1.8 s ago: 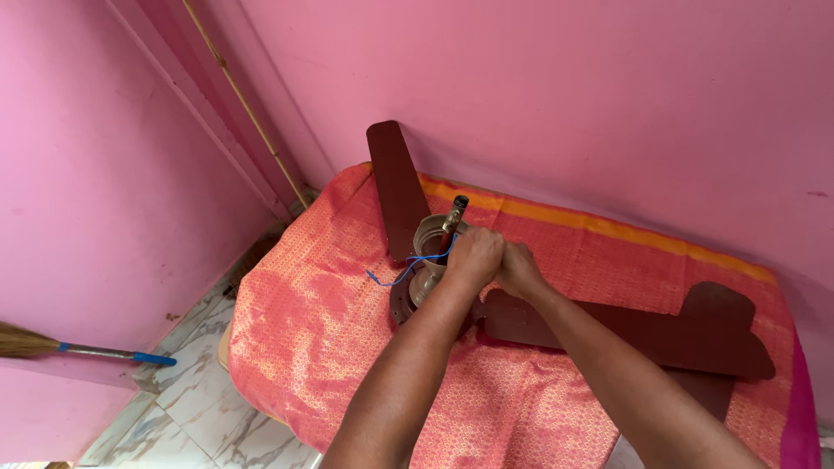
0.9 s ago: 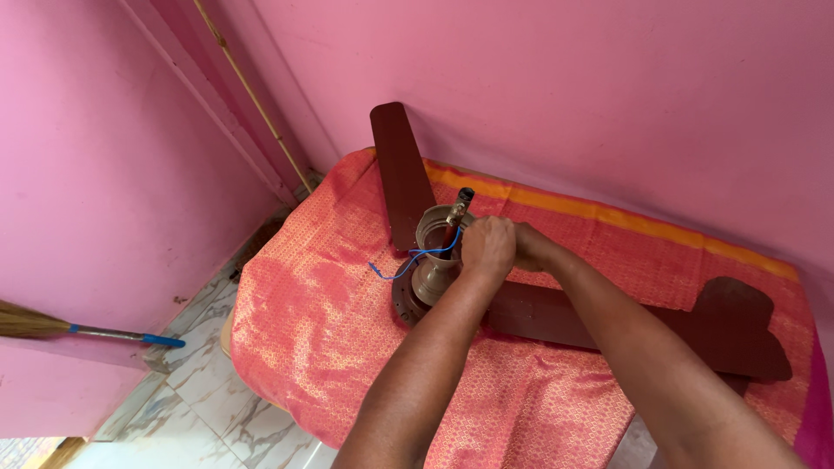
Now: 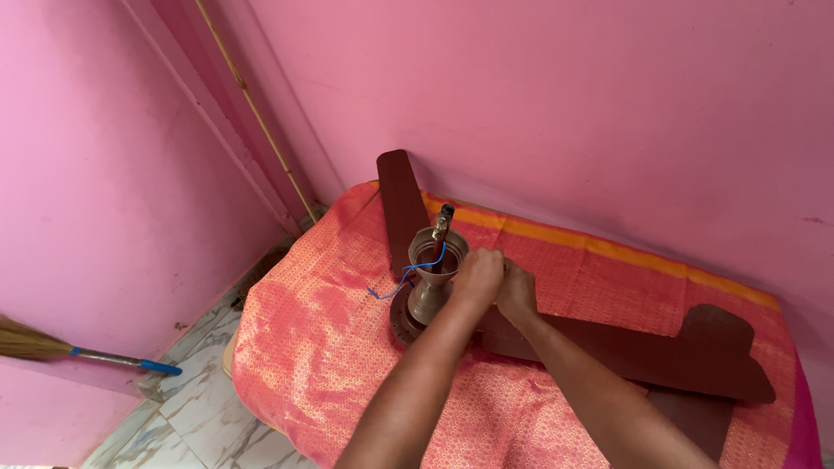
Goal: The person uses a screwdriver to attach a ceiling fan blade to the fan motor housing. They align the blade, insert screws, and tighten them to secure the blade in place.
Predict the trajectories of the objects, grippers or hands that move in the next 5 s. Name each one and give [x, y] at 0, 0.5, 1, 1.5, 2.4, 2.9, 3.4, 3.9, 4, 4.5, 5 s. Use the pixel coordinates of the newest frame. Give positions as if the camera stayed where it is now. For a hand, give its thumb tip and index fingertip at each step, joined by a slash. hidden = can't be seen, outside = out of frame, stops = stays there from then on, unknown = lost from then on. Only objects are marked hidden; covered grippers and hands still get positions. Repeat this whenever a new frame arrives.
green-handled screwdriver: hidden hidden hidden [495, 266] [536, 332] [519, 336] [532, 336] [520, 328] [528, 320] [526, 282] [514, 279]
brown ceiling fan: [429, 294] [429, 294] [429, 294] [429, 294] [453, 302] stops
left hand: [493, 267]/[494, 264] [482, 260]/[479, 262] [488, 257]/[482, 260] [478, 262]/[481, 245] [469, 269]/[438, 227] [471, 271]/[443, 229] stops
right hand: [490, 273]/[495, 270] [487, 275]/[485, 266] [485, 272]/[489, 268] [485, 268]/[491, 263] [541, 350]/[550, 326] [524, 356]/[526, 337] [532, 350]/[538, 336] [521, 343]/[526, 328] [530, 336]/[537, 320] [533, 277]/[543, 272] [519, 270]/[529, 263]

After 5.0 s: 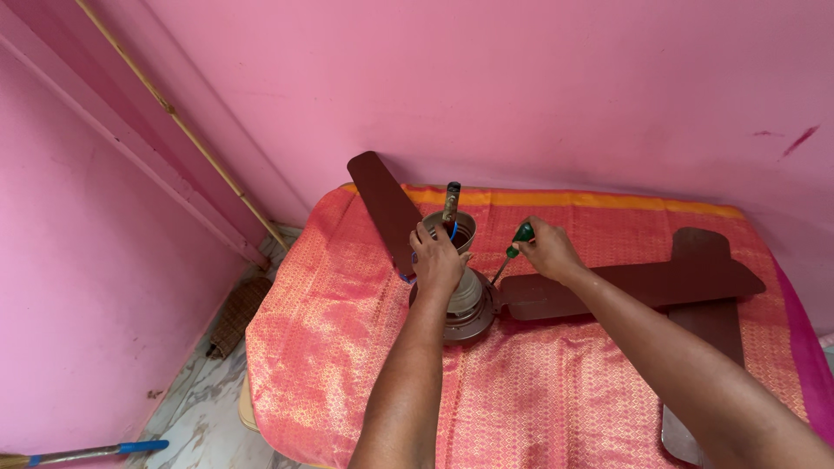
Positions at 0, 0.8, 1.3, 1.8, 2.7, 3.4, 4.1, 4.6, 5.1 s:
green-handled screwdriver: [512, 253] [507, 254] [504, 260] [494, 260] [505, 260] [510, 257] [502, 272] [514, 260] [503, 261]
right hand: [515, 244]/[522, 234] [510, 247]/[518, 238] [513, 248]/[517, 234] [493, 250]/[506, 252] [509, 255]/[518, 253] [521, 256]/[509, 254] [513, 263]/[499, 246] [514, 249]/[528, 247] [500, 247]/[507, 242]

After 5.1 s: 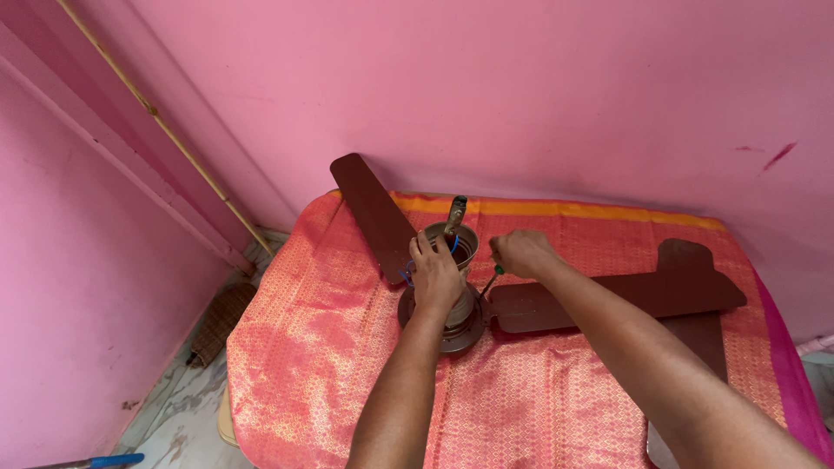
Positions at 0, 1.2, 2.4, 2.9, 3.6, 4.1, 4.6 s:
right hand: [495, 257]/[501, 251] [505, 258]/[505, 245] [489, 239]/[506, 235] [498, 249]/[496, 238] [502, 246]/[495, 227] [491, 236]/[492, 231] [507, 239]/[497, 224]

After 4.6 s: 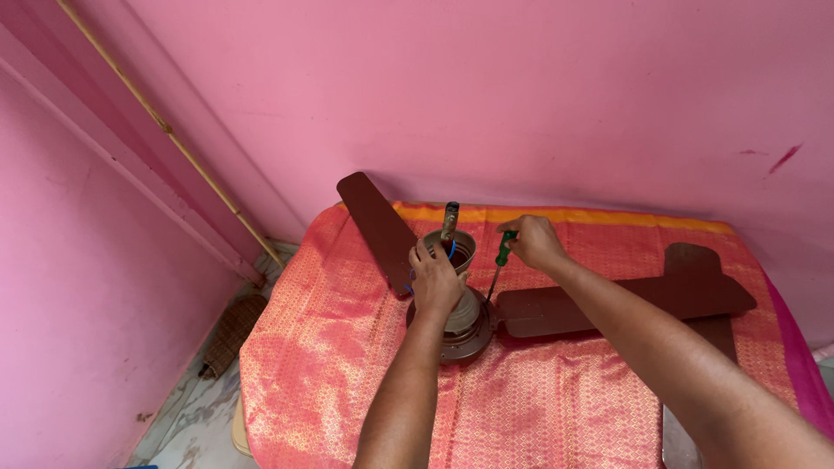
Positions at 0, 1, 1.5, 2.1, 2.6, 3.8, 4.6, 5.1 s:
right hand: [511, 244]/[501, 229] [496, 240]/[514, 243] [506, 241]/[497, 236] [498, 256]/[491, 243] [511, 252]/[499, 253] [507, 267]/[500, 250] [505, 269]/[489, 266] [503, 260]/[499, 249]

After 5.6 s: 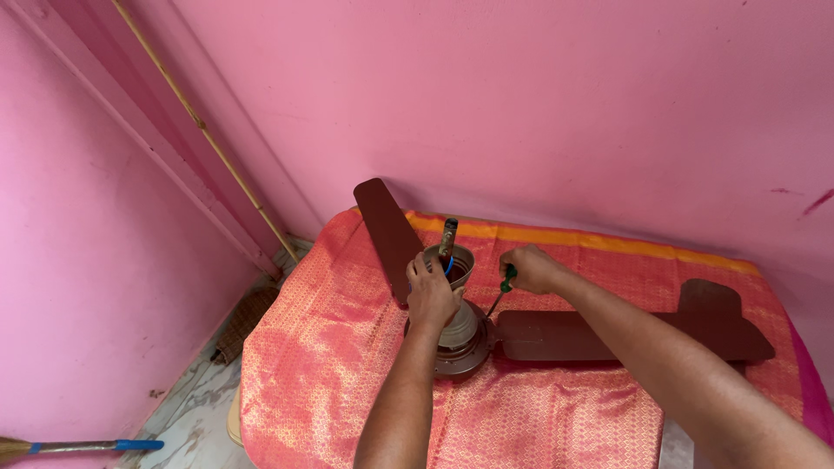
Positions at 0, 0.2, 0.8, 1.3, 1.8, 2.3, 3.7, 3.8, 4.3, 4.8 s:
right hand: [514, 283]/[506, 272] [515, 283]/[507, 274] [508, 265]/[517, 260] [506, 283]/[499, 275] [519, 271]/[505, 267] [504, 262]/[510, 262] [493, 272]/[498, 269] [494, 263]/[495, 255] [512, 271]/[491, 268] [503, 271]/[483, 253]

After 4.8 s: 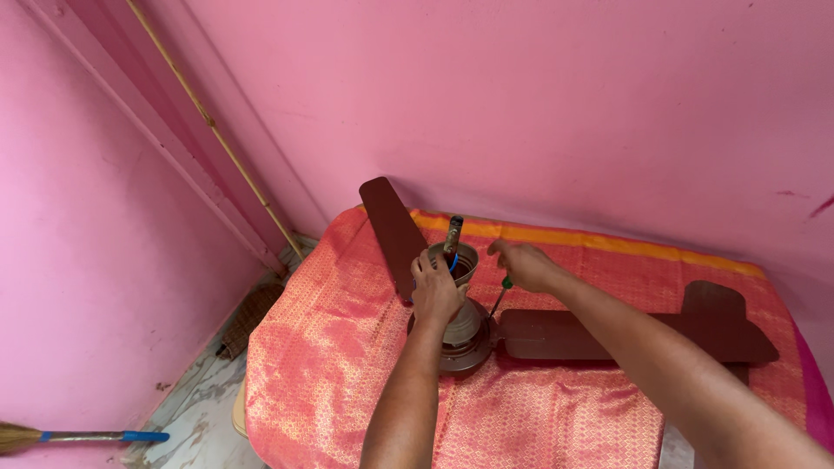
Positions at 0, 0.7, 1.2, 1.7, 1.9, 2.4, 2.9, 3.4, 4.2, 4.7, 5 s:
green-handled screwdriver: [506, 283] [506, 292] [492, 298] [505, 295] [509, 280] [519, 244] [507, 290] [492, 300] [489, 300] [490, 300] [506, 290]
right hand: [510, 268]/[491, 250] [500, 264]/[502, 246] [496, 282]/[501, 280] [518, 274]/[521, 274] [509, 289]/[509, 281] [522, 266]/[530, 268] [507, 308]/[508, 313] [492, 311]/[501, 309] [489, 310]/[504, 306] [496, 311]/[499, 305] [504, 302]/[512, 305]

